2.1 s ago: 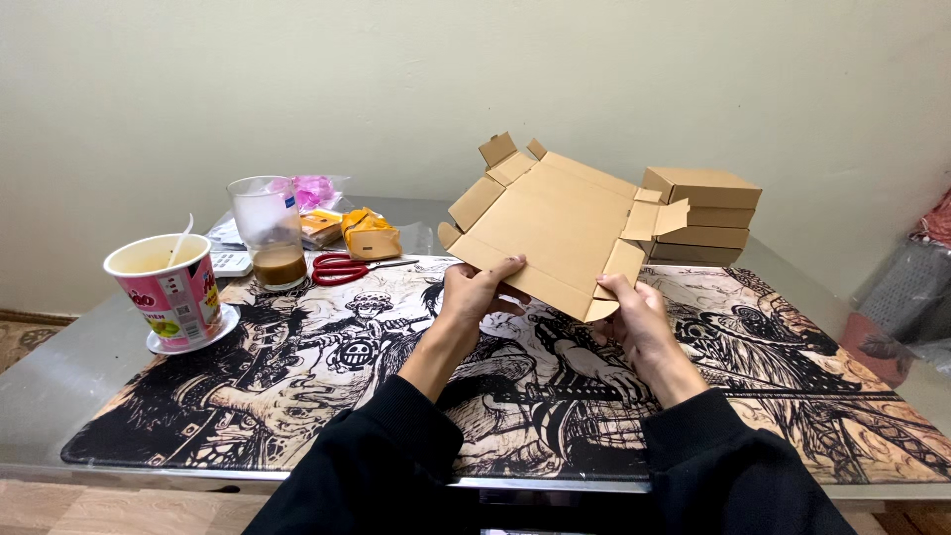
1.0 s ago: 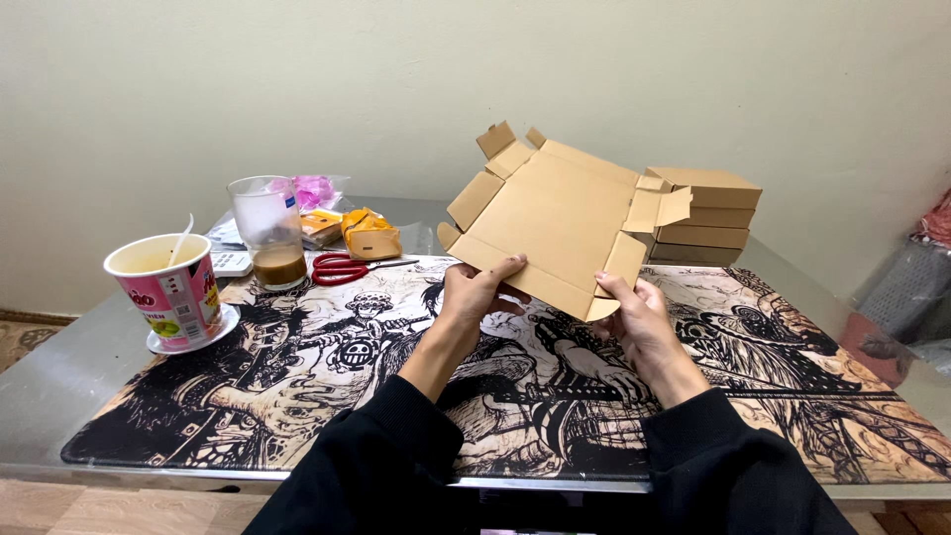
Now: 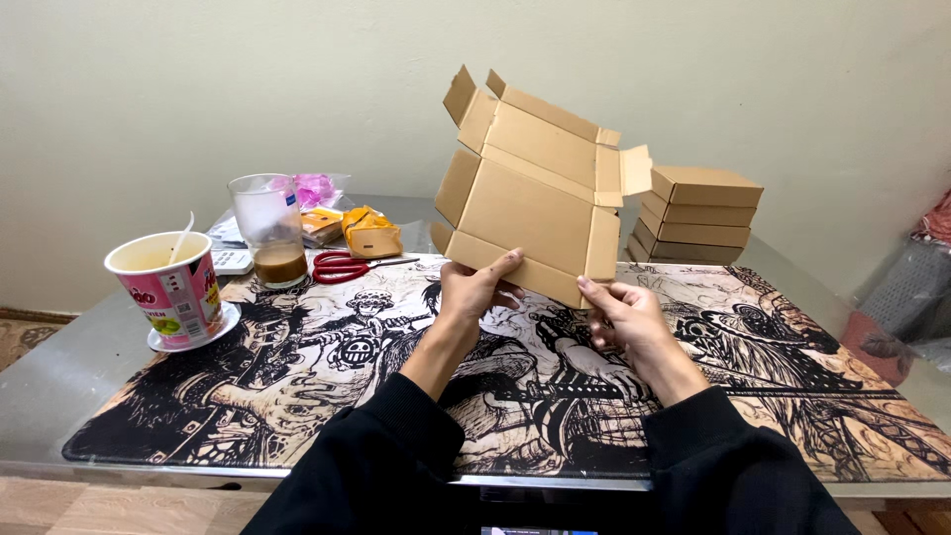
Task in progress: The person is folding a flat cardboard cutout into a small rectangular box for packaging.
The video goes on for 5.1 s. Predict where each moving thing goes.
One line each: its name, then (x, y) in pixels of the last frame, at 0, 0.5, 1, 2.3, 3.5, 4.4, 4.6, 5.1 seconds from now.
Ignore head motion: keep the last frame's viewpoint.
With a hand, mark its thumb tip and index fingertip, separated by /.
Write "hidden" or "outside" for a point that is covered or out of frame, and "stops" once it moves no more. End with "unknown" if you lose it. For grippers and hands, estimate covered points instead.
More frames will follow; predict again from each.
flat cardboard box cutout: (538, 181) (537, 185) (550, 188) (578, 189) (571, 199) (544, 203) (543, 203) (512, 200)
left hand: (522, 251)/(508, 260) (520, 252)/(504, 259) (516, 252)/(507, 263) (529, 255)/(529, 273) (519, 252)/(521, 257) (528, 252)/(518, 263) stops
right hand: (579, 280)/(580, 296) (600, 263)/(598, 281) (619, 261)/(619, 282) (620, 259)/(623, 265) (594, 274)/(604, 280) (562, 296)/(575, 290) (563, 293)/(580, 289) (582, 276)/(587, 290)

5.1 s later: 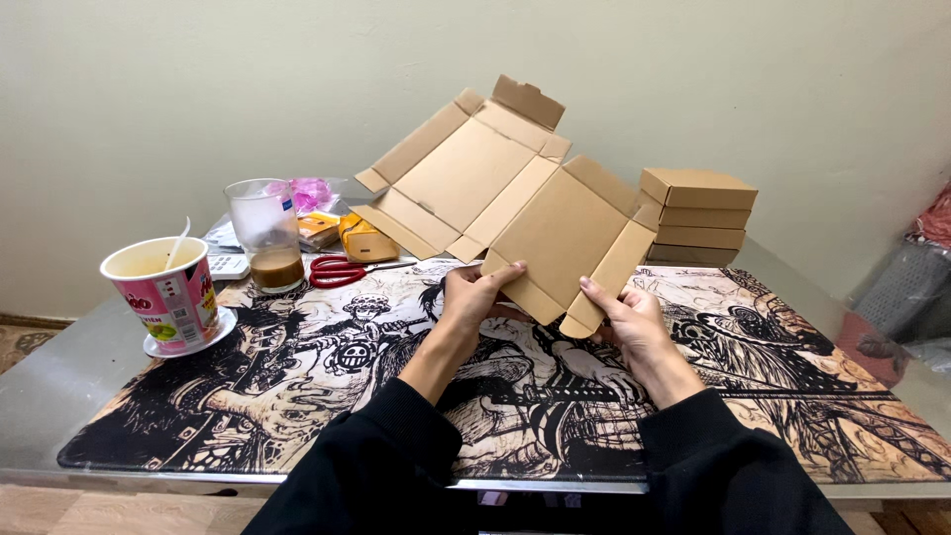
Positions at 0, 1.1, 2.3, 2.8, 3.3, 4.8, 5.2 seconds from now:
flat cardboard box cutout: (508, 204) (494, 204) (499, 202) (524, 190) (563, 201) (607, 197) (610, 222)
left hand: (525, 265)/(518, 270) (506, 249)/(492, 266) (498, 249)/(505, 259) (545, 267)/(521, 265) (534, 258)/(515, 247) (514, 264)/(504, 267) (521, 271)/(512, 276)
right hand: (578, 279)/(583, 293) (577, 274)/(576, 296) (588, 280)/(591, 293) (589, 271)/(591, 287) (637, 265)/(639, 274) (642, 260)/(650, 275) (617, 268)/(633, 281)

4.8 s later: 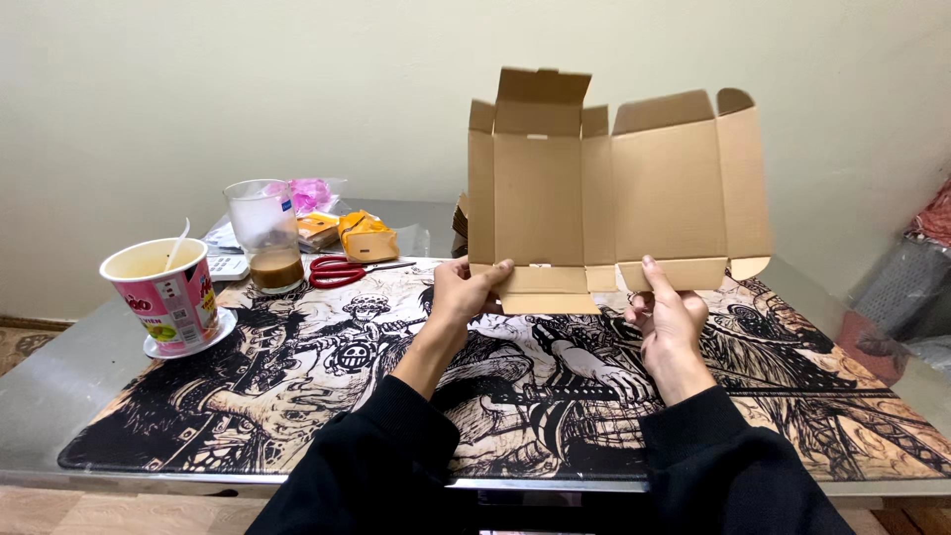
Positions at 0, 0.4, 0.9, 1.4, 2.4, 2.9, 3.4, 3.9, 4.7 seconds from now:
flat cardboard box cutout: (606, 196) (609, 220) (600, 217) (600, 227) (603, 227) (602, 231) (603, 229) (601, 204) (584, 184)
left hand: (513, 263)/(503, 266) (520, 270)/(511, 276) (516, 265)/(504, 270) (530, 276)/(516, 270) (539, 284)/(521, 273) (540, 285)/(522, 276) (544, 287)/(525, 274) (526, 275)/(509, 265) (523, 262)/(511, 266)
right hand: (641, 258)/(649, 273) (616, 267)/(632, 280) (607, 269)/(620, 281) (594, 274)/(601, 279) (580, 283)/(603, 282) (573, 283)/(606, 287) (573, 284)/(602, 282) (569, 293)/(583, 298) (592, 270)/(595, 287)

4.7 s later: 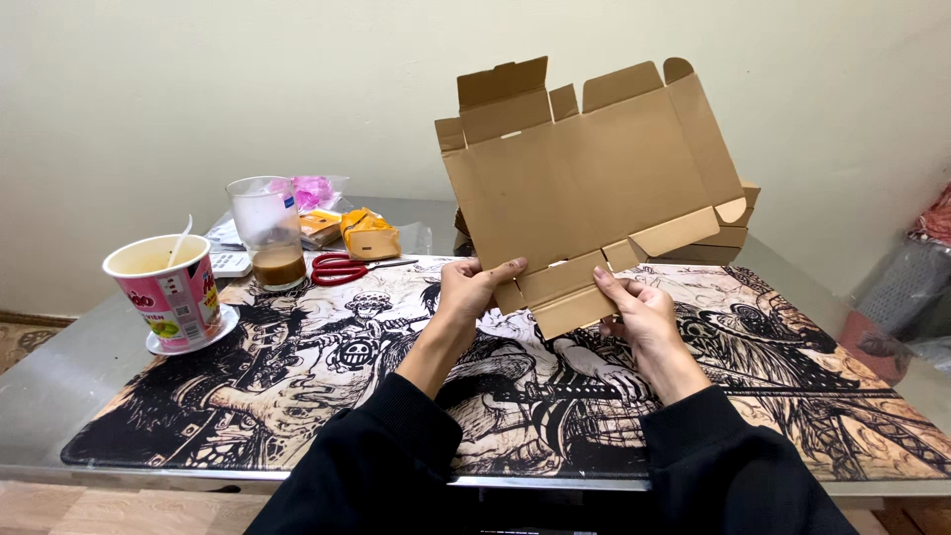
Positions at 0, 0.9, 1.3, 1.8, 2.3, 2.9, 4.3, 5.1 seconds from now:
flat cardboard box cutout: (587, 183) (549, 183) (548, 178) (542, 190) (548, 181) (546, 196) (542, 175) (519, 178)
left hand: (525, 261)/(514, 264) (523, 264)/(510, 265) (519, 262)/(509, 262) (518, 260)/(508, 260) (521, 261)/(512, 260) (516, 258)/(508, 258) (515, 256)/(508, 251) (499, 251)/(487, 250)
right hand: (594, 269)/(597, 286) (592, 280)/(594, 286) (606, 270)/(607, 276) (598, 271)/(602, 285) (586, 277)/(592, 286) (583, 280)/(591, 293) (568, 288)/(575, 301) (600, 272)/(602, 275)

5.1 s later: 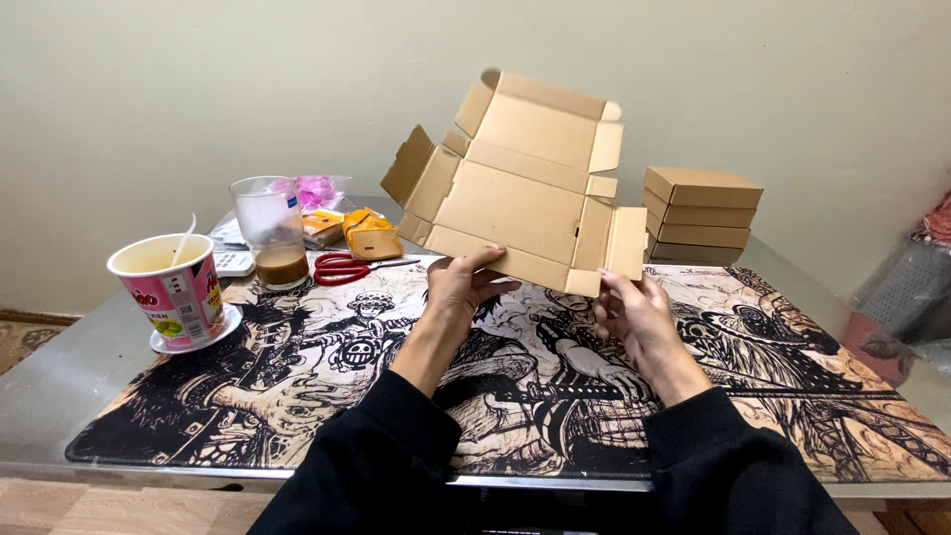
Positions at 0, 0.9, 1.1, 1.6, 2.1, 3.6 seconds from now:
flat cardboard box cutout: (522, 178) (534, 178) (538, 191) (559, 183) (573, 189) (590, 172)
left hand: (502, 251)/(490, 250) (502, 244)/(491, 250) (509, 254)/(488, 252) (506, 245)/(495, 254) (517, 250)/(512, 261) (261, 335)/(277, 333)
right hand: (603, 272)/(604, 276) (599, 266)/(594, 280) (610, 261)/(607, 276) (617, 260)/(623, 273) (606, 263)/(601, 288) (616, 253)/(614, 287)

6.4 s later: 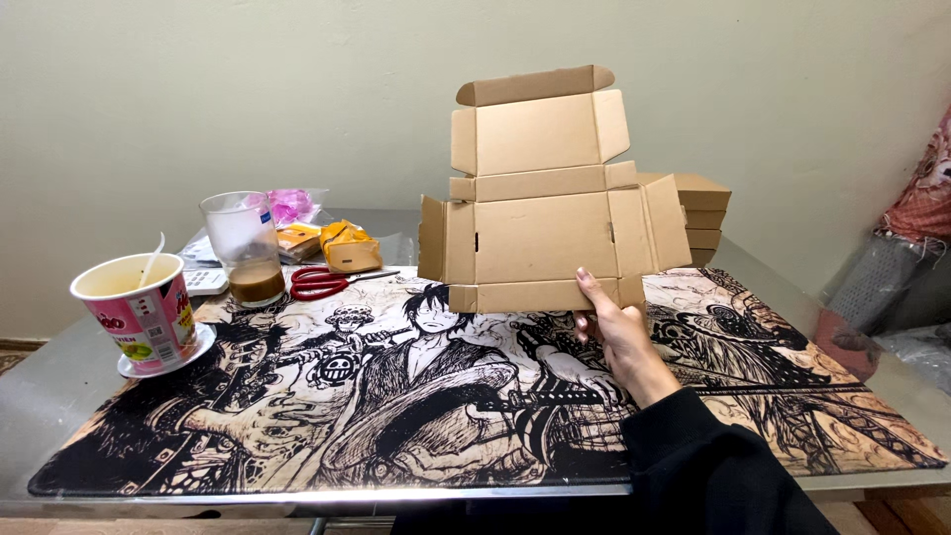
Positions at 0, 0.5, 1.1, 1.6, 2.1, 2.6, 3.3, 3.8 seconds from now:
flat cardboard box cutout: (544, 195) (540, 194) (560, 195) (577, 207) (526, 241) (500, 266) (496, 246) (491, 236)
right hand: (578, 275)/(581, 285) (578, 274)/(579, 287) (589, 270)/(587, 295) (605, 269)/(613, 283) (600, 273)/(609, 284) (594, 273)/(600, 280) (569, 292)/(574, 305) (575, 283)/(579, 293)

